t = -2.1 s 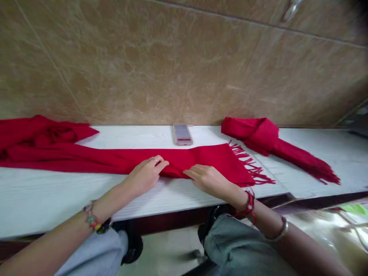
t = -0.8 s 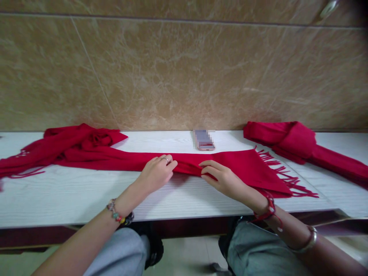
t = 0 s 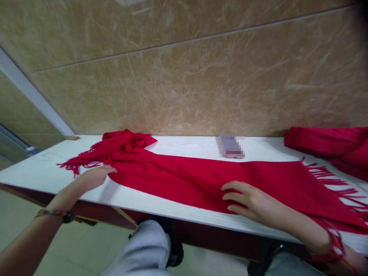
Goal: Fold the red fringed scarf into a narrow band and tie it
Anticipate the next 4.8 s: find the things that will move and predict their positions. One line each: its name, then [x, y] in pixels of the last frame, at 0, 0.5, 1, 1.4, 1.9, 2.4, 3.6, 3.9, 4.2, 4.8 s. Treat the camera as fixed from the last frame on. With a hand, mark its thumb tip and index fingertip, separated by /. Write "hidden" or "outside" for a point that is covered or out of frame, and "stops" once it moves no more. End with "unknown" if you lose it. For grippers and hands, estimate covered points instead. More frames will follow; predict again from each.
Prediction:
red fringed scarf: [175, 178] [178, 179] [176, 178] [176, 178] [177, 178] [180, 178] [182, 173] [186, 172] stops
left hand: [104, 173]/[118, 175] [171, 165]/[180, 164] [171, 168]/[178, 168] [170, 169]/[173, 171] [153, 184]/[153, 189] [150, 178]/[151, 183] [207, 195]/[210, 196] [211, 190]/[211, 194] [211, 204]/[215, 207] [215, 201]/[228, 206]
right hand: [229, 203]/[222, 202] [216, 193]/[212, 194] [217, 196]/[214, 198] [220, 193]/[217, 195] [227, 204]/[223, 206] [246, 207]/[241, 208] [292, 210]/[267, 198] [302, 208]/[296, 214] [302, 219]/[295, 221] [308, 219]/[300, 218]

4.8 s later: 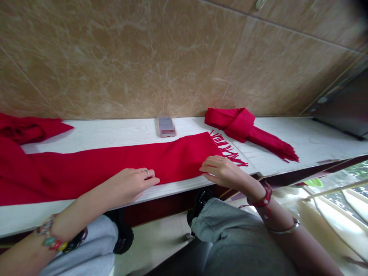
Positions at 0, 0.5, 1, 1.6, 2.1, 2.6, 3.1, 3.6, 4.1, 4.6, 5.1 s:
red fringed scarf: [103, 165] [104, 166] [105, 167] [104, 167] [104, 163] [103, 152] [105, 157] [105, 158] [105, 153] [110, 155] [111, 159]
left hand: [144, 183]/[157, 183] [147, 173]/[154, 174] [149, 176]/[157, 177] [148, 178]/[160, 175] [142, 166]/[159, 162] [143, 151]/[160, 146] [136, 166]/[157, 164] [137, 169]/[157, 168] [152, 168]/[173, 163] [172, 157]/[166, 144] [176, 161]/[167, 145]
right hand: [204, 173]/[201, 174] [204, 169]/[203, 171] [212, 162]/[210, 167] [214, 164]/[211, 166] [212, 160]/[210, 165] [216, 155]/[214, 161] [217, 159]/[213, 164] [218, 161]/[213, 166] [211, 146]/[205, 147] [185, 145]/[185, 136] [182, 149]/[180, 139]

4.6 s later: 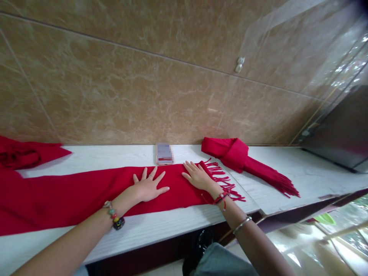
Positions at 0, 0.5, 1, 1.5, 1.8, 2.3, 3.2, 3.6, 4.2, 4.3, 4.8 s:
red fringed scarf: [103, 186] [104, 190] [102, 192] [101, 193] [101, 194] [107, 192] [103, 193] [103, 193] [107, 194] stops
left hand: [169, 189]/[164, 173] [173, 194]/[165, 175] [174, 194]/[165, 174] [167, 195]/[162, 177] [176, 210]/[181, 196] [184, 207]/[188, 199] [179, 199]/[184, 202] [175, 199]/[182, 203] [188, 193]/[192, 188] [190, 193]/[192, 181] [188, 198]/[187, 182]
right hand: [183, 175]/[183, 165] [180, 179]/[178, 168] [182, 175]/[184, 161] [188, 183]/[188, 170] [202, 196]/[195, 190] [208, 199]/[202, 201] [219, 194]/[216, 201] [222, 194]/[219, 202] [222, 187]/[213, 187] [211, 181]/[205, 176] [208, 190]/[208, 176]

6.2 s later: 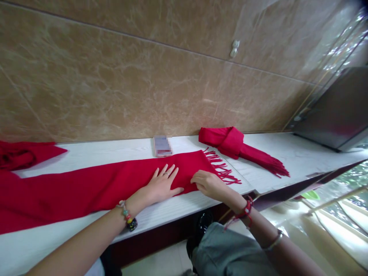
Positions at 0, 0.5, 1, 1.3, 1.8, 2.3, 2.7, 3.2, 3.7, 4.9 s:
red fringed scarf: [103, 187] [106, 186] [106, 187] [106, 187] [104, 187] [103, 189] [92, 187] [92, 196] [92, 187] [90, 187]
left hand: [184, 190]/[178, 169] [185, 191]/[177, 168] [185, 191]/[177, 169] [184, 191]/[176, 169] [183, 188]/[175, 168] [171, 184]/[163, 168] [137, 175]/[129, 161] [107, 189]/[104, 173] [102, 210]/[121, 202] [101, 206]/[112, 208]
right hand: [196, 183]/[190, 187] [198, 182]/[193, 187] [217, 176]/[211, 181] [199, 187]/[186, 187] [208, 166]/[201, 158] [196, 164]/[193, 159] [158, 165]/[158, 155] [141, 190]/[137, 178] [136, 210]/[133, 205] [139, 204]/[142, 206]

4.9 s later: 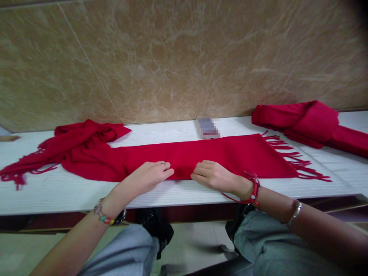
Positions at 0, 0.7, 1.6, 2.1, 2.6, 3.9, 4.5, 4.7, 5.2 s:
left hand: [162, 173]/[169, 176] [176, 183]/[180, 178] [179, 170]/[183, 166] [178, 161]/[177, 160] [176, 157]/[182, 156] [178, 165]/[177, 154] [187, 169]/[179, 150] stops
right hand: [195, 177]/[195, 179] [195, 181]/[191, 181] [194, 182]/[190, 182] [196, 182]/[189, 183] [197, 183]/[189, 184] [194, 186]/[183, 174] [189, 173]/[188, 155] [208, 169]/[207, 153] [250, 160]/[242, 154]

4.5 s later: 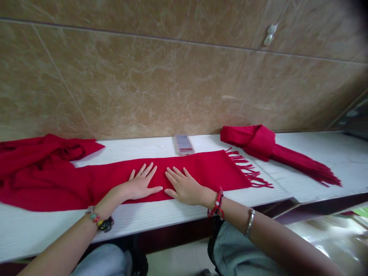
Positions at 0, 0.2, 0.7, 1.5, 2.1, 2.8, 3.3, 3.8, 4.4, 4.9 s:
red fringed scarf: [129, 176] [129, 177] [128, 174] [136, 174] [142, 173] [147, 177] [146, 175] [144, 179] [144, 180] [128, 180]
left hand: [163, 187]/[156, 167] [163, 190]/[156, 167] [165, 189]/[157, 166] [177, 175]/[168, 161] [185, 187]/[177, 165] [194, 185]/[207, 183] [201, 181]/[203, 181] [202, 186]/[205, 187] [200, 200]/[201, 191] [153, 186]/[149, 173]
right hand: [165, 192]/[165, 173] [184, 186]/[183, 170] [219, 175]/[214, 169] [219, 157]/[219, 148] [223, 176]/[221, 161] [225, 184]/[219, 185] [223, 182]/[219, 180] [229, 185]/[225, 187] [221, 182]/[222, 186] [158, 188]/[159, 167]

